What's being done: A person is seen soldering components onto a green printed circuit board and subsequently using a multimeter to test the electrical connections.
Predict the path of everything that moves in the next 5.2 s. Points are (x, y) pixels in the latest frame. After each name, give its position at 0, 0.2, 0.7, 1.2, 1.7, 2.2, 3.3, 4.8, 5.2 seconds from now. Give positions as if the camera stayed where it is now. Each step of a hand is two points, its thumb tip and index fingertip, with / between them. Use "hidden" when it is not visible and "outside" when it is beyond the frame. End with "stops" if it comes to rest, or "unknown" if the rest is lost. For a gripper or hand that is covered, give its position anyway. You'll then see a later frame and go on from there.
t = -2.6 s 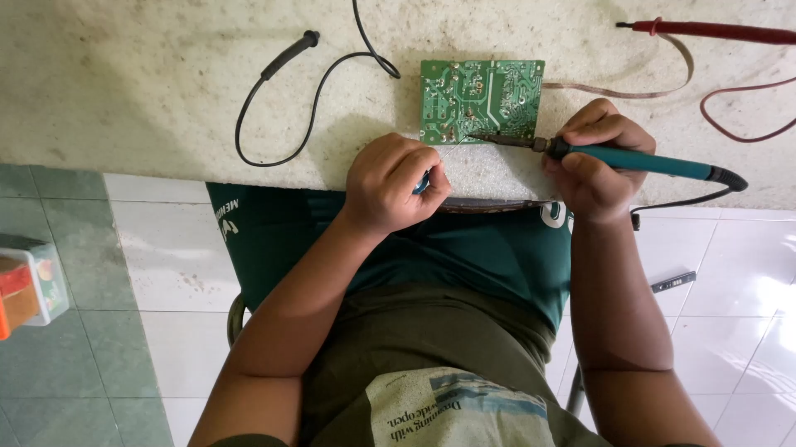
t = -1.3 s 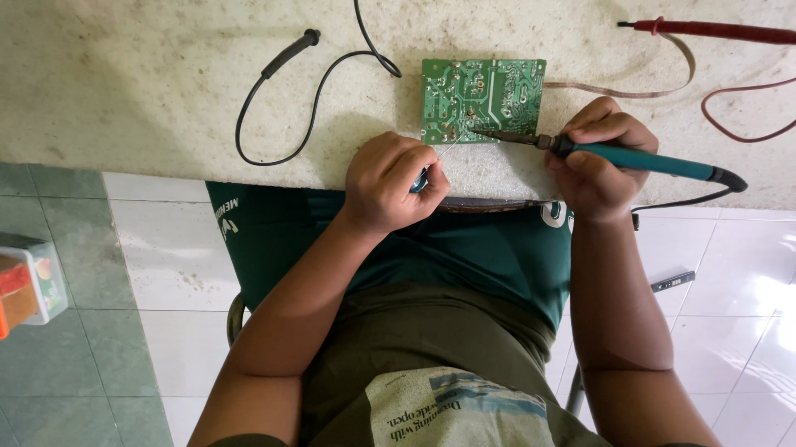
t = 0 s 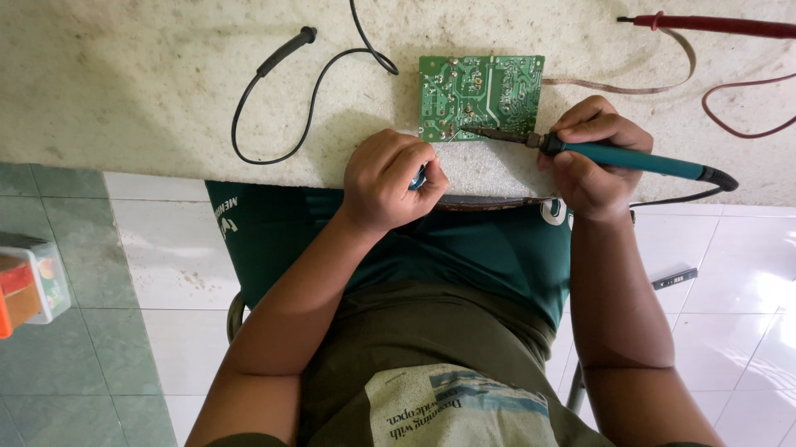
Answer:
teal soldering iron: (602, 154) (602, 154) (601, 153) (601, 153) (610, 149) (611, 144) (615, 137) (588, 166) (580, 182)
small blue spool of solder wire: (418, 178) (418, 177) (418, 177) (418, 177) (416, 180) (386, 154) (384, 158) (396, 145) (398, 149)
left hand: (429, 152)/(428, 159) (431, 152)/(427, 162) (429, 153)/(428, 160) (428, 151)/(427, 160) (428, 155)/(429, 164) (421, 145)/(408, 148) (409, 139)/(415, 151) (432, 124)/(439, 131) (428, 126)/(434, 136)
right hand: (557, 154)/(565, 136) (556, 153)/(562, 137) (556, 151)/(562, 136) (554, 152)/(562, 136) (575, 149)/(580, 135) (573, 147)/(581, 133) (576, 132)/(582, 116) (562, 148)/(576, 142) (548, 161)/(561, 160)

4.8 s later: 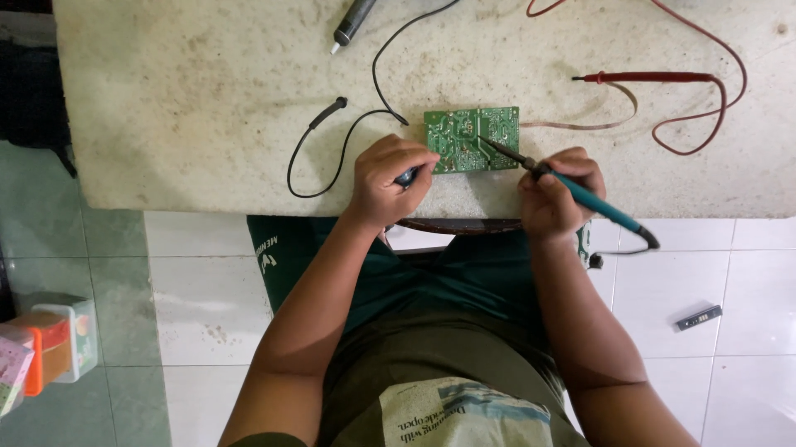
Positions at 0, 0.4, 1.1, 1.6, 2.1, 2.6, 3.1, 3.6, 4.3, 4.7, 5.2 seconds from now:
teal soldering iron: (567, 187) (561, 199) (558, 201) (553, 206) (550, 209) (549, 212) (549, 211) (550, 211) (552, 210) (567, 195) (578, 204)
right hand: (543, 175)/(554, 170) (532, 185)/(543, 184) (537, 189)/(542, 188) (529, 194)/(536, 194) (523, 195)/(531, 196) (523, 196)/(530, 196) (523, 195)/(530, 197) (522, 195)/(530, 197) (523, 193)/(533, 195) (548, 187)/(556, 188) (573, 193)/(576, 195)

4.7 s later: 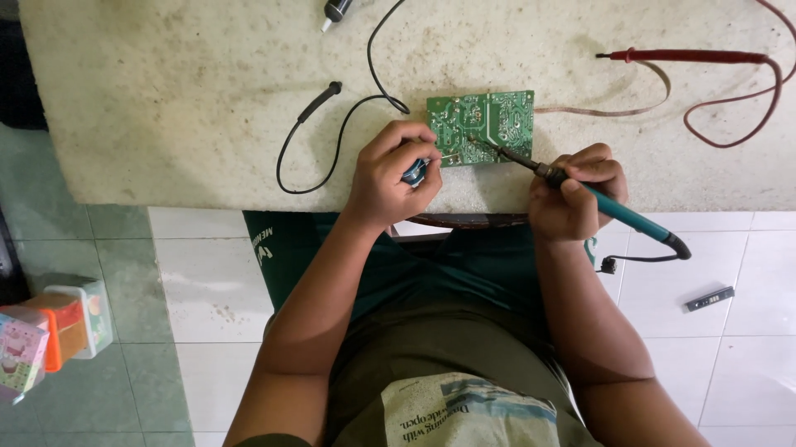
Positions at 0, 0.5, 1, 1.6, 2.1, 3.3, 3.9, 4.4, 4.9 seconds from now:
teal soldering iron: (585, 192) (596, 203) (587, 205) (576, 215) (567, 218) stops
left hand: (435, 157)/(436, 158) (442, 146)/(447, 144) (447, 158)/(451, 162) (445, 155)/(448, 158) stops
right hand: (564, 183)/(572, 184) (591, 190)/(595, 193) (572, 189)/(579, 190) (554, 196)/(558, 197) (541, 203)/(546, 201) (537, 199)/(543, 197) stops

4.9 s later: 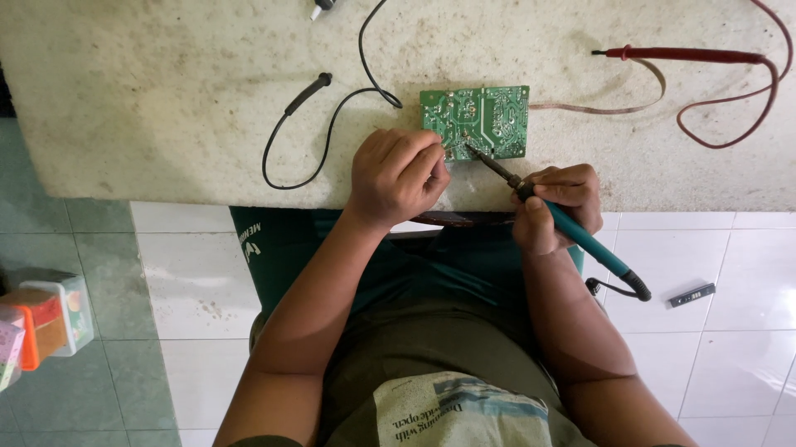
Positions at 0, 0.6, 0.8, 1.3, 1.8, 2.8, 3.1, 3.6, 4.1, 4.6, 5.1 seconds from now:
teal soldering iron: (557, 216) (560, 216) (559, 217) (547, 220) (546, 220) (547, 220) (545, 219) (545, 219) (544, 218) (541, 214) (539, 215)
right hand: (535, 196)/(537, 196) (540, 200)/(544, 198) (538, 199)/(542, 198) (520, 199)/(527, 201) (525, 198)/(530, 201) (525, 198)/(531, 200) (526, 197)/(531, 200) (526, 197)/(528, 199) (521, 198)/(528, 198) (519, 190)/(525, 188) (515, 191)/(521, 187)

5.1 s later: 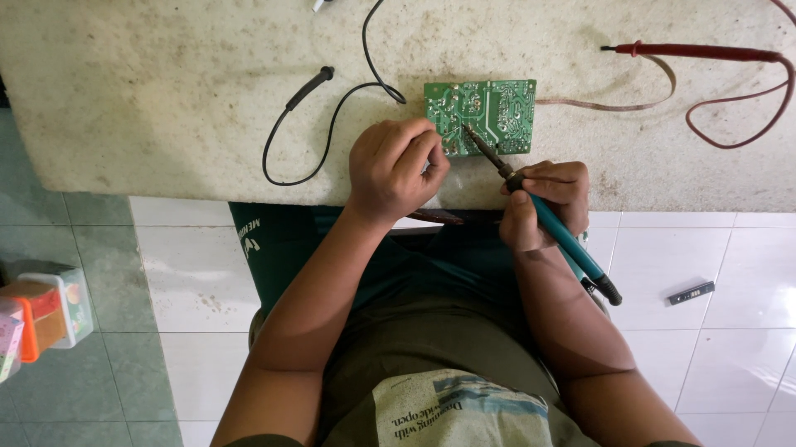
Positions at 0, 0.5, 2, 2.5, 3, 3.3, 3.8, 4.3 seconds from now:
right hand: (519, 188)/(526, 185) (518, 188)/(525, 185) (523, 186)/(527, 185) (521, 185)/(527, 185) (536, 193)/(541, 187) (545, 189)/(547, 175) (545, 199)/(547, 196) (539, 200)/(541, 200)

